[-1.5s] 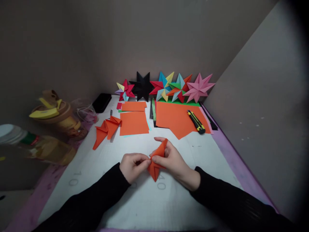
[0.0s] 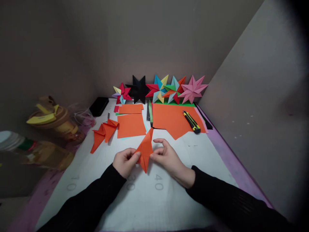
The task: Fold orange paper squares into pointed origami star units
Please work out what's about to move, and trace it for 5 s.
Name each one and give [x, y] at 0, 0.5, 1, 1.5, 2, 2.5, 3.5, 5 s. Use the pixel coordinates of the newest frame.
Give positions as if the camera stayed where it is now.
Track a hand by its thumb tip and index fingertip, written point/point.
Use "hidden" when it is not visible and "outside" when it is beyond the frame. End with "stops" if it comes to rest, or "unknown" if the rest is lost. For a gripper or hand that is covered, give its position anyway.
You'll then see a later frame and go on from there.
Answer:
folded orange origami unit: [145, 151] [149, 150] [135, 142] [146, 150] [148, 150] [151, 147] [154, 148] [154, 144]
left hand: [140, 152]/[139, 158] [145, 156]/[144, 161] [135, 146]/[132, 152] [143, 153]/[139, 159] [122, 138]/[121, 140] [138, 153]/[137, 140] [138, 154]/[138, 152] [146, 159]/[142, 168]
right hand: [152, 155]/[155, 143] [148, 157]/[150, 157] [154, 148]/[147, 151] [146, 158]/[147, 161] [149, 158]/[153, 162] [154, 156]/[158, 160] [152, 154]/[154, 161] [155, 148]/[159, 153]

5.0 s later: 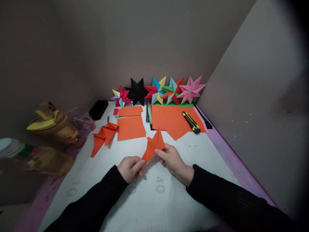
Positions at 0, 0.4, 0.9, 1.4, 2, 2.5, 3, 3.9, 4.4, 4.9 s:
folded orange origami unit: [154, 146] [149, 153] [155, 145] [146, 162] [149, 166] [144, 166] [146, 171] [144, 176] [145, 169] [142, 161]
left hand: [146, 161]/[142, 171] [143, 157]/[141, 161] [145, 163]/[143, 170] [147, 161]/[145, 157] [145, 158]/[142, 168] [145, 158]/[145, 159] [145, 158]/[144, 163] [139, 152]/[136, 159] [147, 160]/[147, 162] [141, 153]/[141, 155]
right hand: [155, 150]/[159, 154] [152, 156]/[154, 158] [156, 148]/[160, 151] [150, 166]/[150, 167] [150, 163]/[153, 165] [149, 165]/[154, 167] [150, 158]/[155, 164] [149, 163]/[152, 166] [150, 157]/[153, 162] [147, 164]/[152, 168]

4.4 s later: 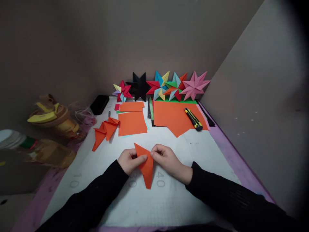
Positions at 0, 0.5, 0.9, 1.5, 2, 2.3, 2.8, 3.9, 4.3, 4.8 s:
folded orange origami unit: [146, 164] [143, 156] [132, 146] [147, 164] [148, 156] [147, 159] [150, 146] [144, 161] [144, 165] [144, 129]
left hand: [148, 155]/[148, 157] [142, 149]/[142, 150] [129, 138]/[129, 137] [138, 145]/[135, 153] [147, 153]/[146, 156] [144, 149]/[140, 162] [151, 161]/[143, 169] [147, 157]/[148, 159] [148, 162]/[145, 164] [140, 154]/[140, 158]
right hand: [151, 153]/[154, 158] [148, 159]/[153, 163] [149, 160]/[150, 164] [148, 157]/[155, 162] [151, 152]/[155, 157] [149, 154]/[152, 158] [154, 145]/[157, 151] [149, 152]/[155, 157] [145, 151]/[149, 155] [147, 123]/[150, 127]

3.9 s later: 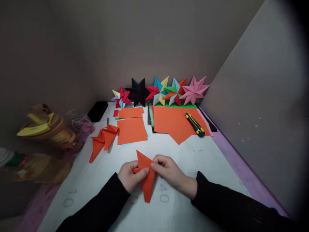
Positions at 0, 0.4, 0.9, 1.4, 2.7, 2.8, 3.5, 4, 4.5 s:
folded orange origami unit: [146, 174] [146, 178] [147, 137] [91, 153] [83, 168] stops
orange paper square: [132, 130] [132, 130] [132, 130] [132, 130] [132, 130] [132, 130] [134, 141] [141, 147] [138, 148]
orange paper square: hidden hidden hidden hidden hidden hidden [133, 142] [141, 149] [140, 150]
left hand: [149, 169]/[150, 171] [150, 175]/[146, 177] [141, 165]/[141, 169] [150, 199]/[148, 193] [131, 156]/[128, 145] [131, 156]/[128, 146] [137, 158]/[138, 153] [138, 147]/[137, 156] [141, 154]/[142, 153]
right hand: [151, 163]/[157, 169] [147, 162]/[151, 167] [148, 132]/[151, 136] [95, 142]/[96, 137] [149, 149]/[145, 141] [149, 148]/[144, 141] [149, 152]/[144, 155] [142, 175]/[141, 173] [146, 152]/[148, 136]

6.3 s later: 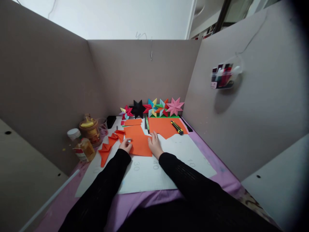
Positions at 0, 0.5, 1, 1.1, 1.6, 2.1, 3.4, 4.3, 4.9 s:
orange paper square: [141, 146] [140, 145] [141, 144] [141, 144] [126, 140] [143, 161] [142, 147] [144, 142] [144, 142]
orange paper square: [141, 147] [141, 146] [141, 145] [141, 145] [142, 143] [141, 134] [135, 125] stops
left hand: [132, 144]/[132, 140] [131, 143]/[131, 140] [132, 142]/[133, 142] [131, 143]/[132, 141] [118, 140]/[119, 137] [132, 153]/[137, 148] [135, 147]/[138, 144] [136, 145]/[135, 148] [135, 143]/[132, 147]
right hand: [149, 138]/[149, 133] [152, 136]/[151, 134] [152, 138]/[150, 134] [152, 140]/[150, 135] [146, 149]/[146, 137] [147, 132]/[148, 132] [152, 144]/[151, 145] [154, 141]/[158, 143] [154, 141]/[159, 143]

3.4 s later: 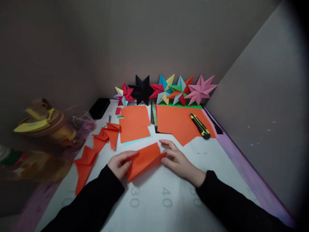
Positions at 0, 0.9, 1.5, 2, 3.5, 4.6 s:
left hand: [132, 161]/[138, 153] [135, 160]/[133, 164] [133, 159]/[127, 165] [132, 159]/[126, 165] [130, 163]/[127, 158] [136, 163]/[142, 161]
right hand: [162, 159]/[160, 161] [166, 155]/[173, 160] [166, 155]/[173, 159] [167, 152]/[172, 149] [164, 157]/[164, 152] [146, 190]/[147, 176]

